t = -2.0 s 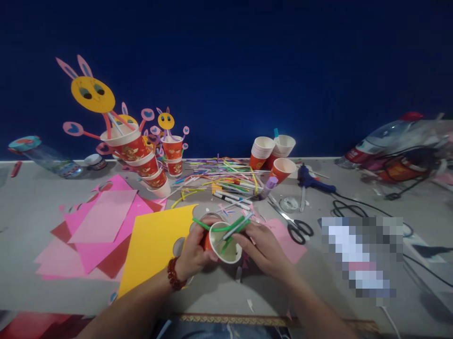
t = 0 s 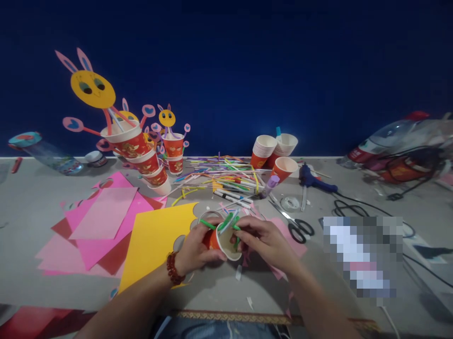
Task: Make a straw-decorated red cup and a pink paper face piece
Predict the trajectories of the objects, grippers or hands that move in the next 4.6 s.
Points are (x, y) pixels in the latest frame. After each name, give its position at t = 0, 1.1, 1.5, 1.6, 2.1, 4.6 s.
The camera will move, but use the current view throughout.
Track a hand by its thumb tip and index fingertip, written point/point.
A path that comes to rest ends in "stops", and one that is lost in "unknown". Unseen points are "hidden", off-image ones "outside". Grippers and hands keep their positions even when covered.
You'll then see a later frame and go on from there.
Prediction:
red paper cup with green straws: (226, 241) (226, 243) (221, 239) (220, 237) (211, 232) (211, 229)
left hand: (225, 260)/(224, 222) (226, 262)/(225, 225) (222, 254)/(220, 222) (217, 248)/(217, 218) (211, 241)/(204, 210) (216, 242)/(205, 204)
right hand: (237, 232)/(231, 232) (229, 247)/(232, 255) (229, 246)/(233, 254) (231, 244)/(230, 242) (225, 239)/(235, 250) (298, 269)/(286, 252)

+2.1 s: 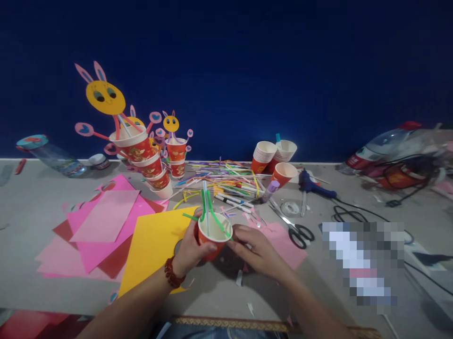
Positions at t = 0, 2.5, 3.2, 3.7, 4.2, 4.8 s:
red paper cup with green straws: (212, 235) (213, 233) (220, 240) stops
left hand: (212, 244)/(206, 214) (217, 245)/(207, 208) (225, 257)/(217, 215) (227, 254)/(218, 213) stops
right hand: (227, 243)/(236, 254) (298, 271)/(286, 254) (221, 217)/(223, 218) (222, 217)/(222, 216) (222, 220)/(221, 220) (219, 225)/(220, 226)

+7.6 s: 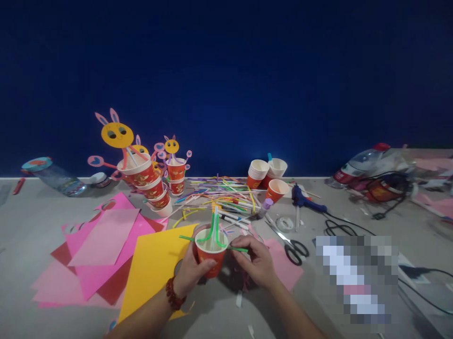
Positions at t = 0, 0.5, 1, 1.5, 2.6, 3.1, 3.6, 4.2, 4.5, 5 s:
red paper cup with green straws: (210, 250) (213, 251) (214, 251) (215, 252) (216, 257) (215, 261) (215, 261) (217, 261) (217, 263) (219, 265)
left hand: (213, 260)/(208, 229) (217, 265)/(210, 227) (220, 268)/(214, 228) (217, 265)/(208, 222) (216, 266)/(214, 233) (199, 242)/(212, 237) (208, 255)/(214, 234) (219, 278)/(216, 231) (221, 283)/(218, 230) (223, 282)/(218, 228)
right hand: (234, 250)/(233, 249) (233, 250)/(230, 247) (233, 254)/(228, 249) (234, 253)/(229, 251) (235, 254)/(229, 254) (235, 257)/(229, 257) (233, 259)/(227, 258) (225, 253)/(229, 241) (218, 258)/(220, 253) (214, 253)/(213, 248)

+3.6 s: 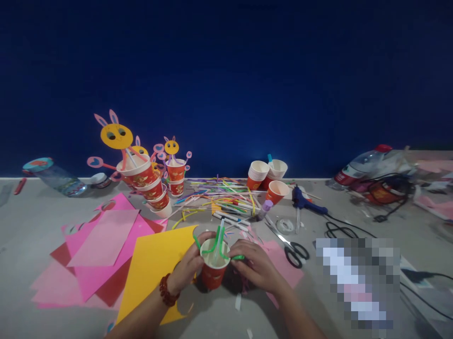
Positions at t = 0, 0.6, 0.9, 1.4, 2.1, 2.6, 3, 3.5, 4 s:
red paper cup with green straws: (214, 263) (216, 263) (216, 265) (218, 267) (213, 264) (213, 265) (213, 263) (213, 259) (220, 254)
left hand: (207, 257)/(214, 235) (217, 281)/(216, 233) (220, 285)/(217, 232) (221, 285)/(218, 229) (208, 267)/(207, 229) (211, 273)/(211, 227) (208, 268)/(210, 227) (198, 246)/(201, 220) (223, 259)/(227, 254)
right hand: (233, 261)/(227, 260) (224, 255)/(228, 243) (217, 260)/(219, 255) (213, 255)/(212, 249) (231, 267)/(230, 262) (232, 273)/(228, 266) (231, 268)/(228, 262) (231, 263)/(228, 258) (232, 257)/(229, 257)

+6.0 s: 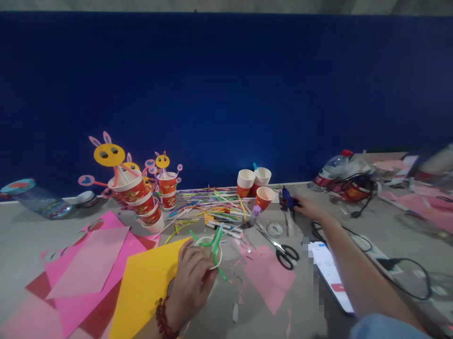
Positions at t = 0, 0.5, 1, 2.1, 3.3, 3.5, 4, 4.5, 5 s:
red paper cup with green straws: (210, 254) (208, 253) (211, 255) (213, 257) (211, 259) (210, 261) (210, 266) (210, 261) (210, 261)
blue hot glue gun: (289, 201) (319, 188) hidden (256, 268) (281, 255) (291, 248) (326, 209) (290, 203) (287, 206)
left hand: (211, 265)/(216, 272) (212, 262)/(214, 268) (217, 265)/(218, 271) (219, 270)/(220, 274) (214, 270)/(215, 277) (212, 272)/(214, 283) (210, 278)/(205, 288) (212, 274)/(211, 285) (214, 271)/(212, 282)
right hand: (293, 204)/(291, 199) (314, 191)/(308, 189) unknown

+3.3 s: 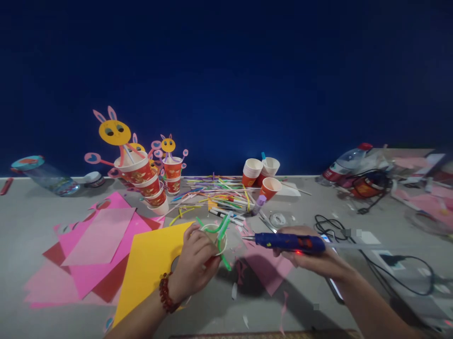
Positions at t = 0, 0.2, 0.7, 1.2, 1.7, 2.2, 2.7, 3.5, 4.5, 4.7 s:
red paper cup with green straws: (214, 242) (215, 244) (214, 249) (214, 244) (214, 244) (214, 245) (214, 243) (215, 241) (218, 251) (218, 259)
blue hot glue gun: (289, 243) (299, 237) (338, 202) (296, 195) stops
left hand: (218, 252)/(218, 259) (216, 255)/(218, 264) (214, 259)/(209, 268) (216, 256)/(215, 266) (217, 254)/(215, 263) (216, 257)/(216, 265) (217, 255)/(222, 259) (216, 253)/(223, 256) (216, 257)/(214, 255) (212, 260)/(210, 255)
right hand: (279, 253)/(279, 256) (286, 244)/(281, 247) (321, 203)/(313, 208) (298, 199)/(300, 198) (254, 252)/(250, 238) (226, 263)/(219, 258) (227, 259)/(221, 258) (228, 261)/(222, 255) (232, 255)/(228, 229) (226, 264)/(222, 230)

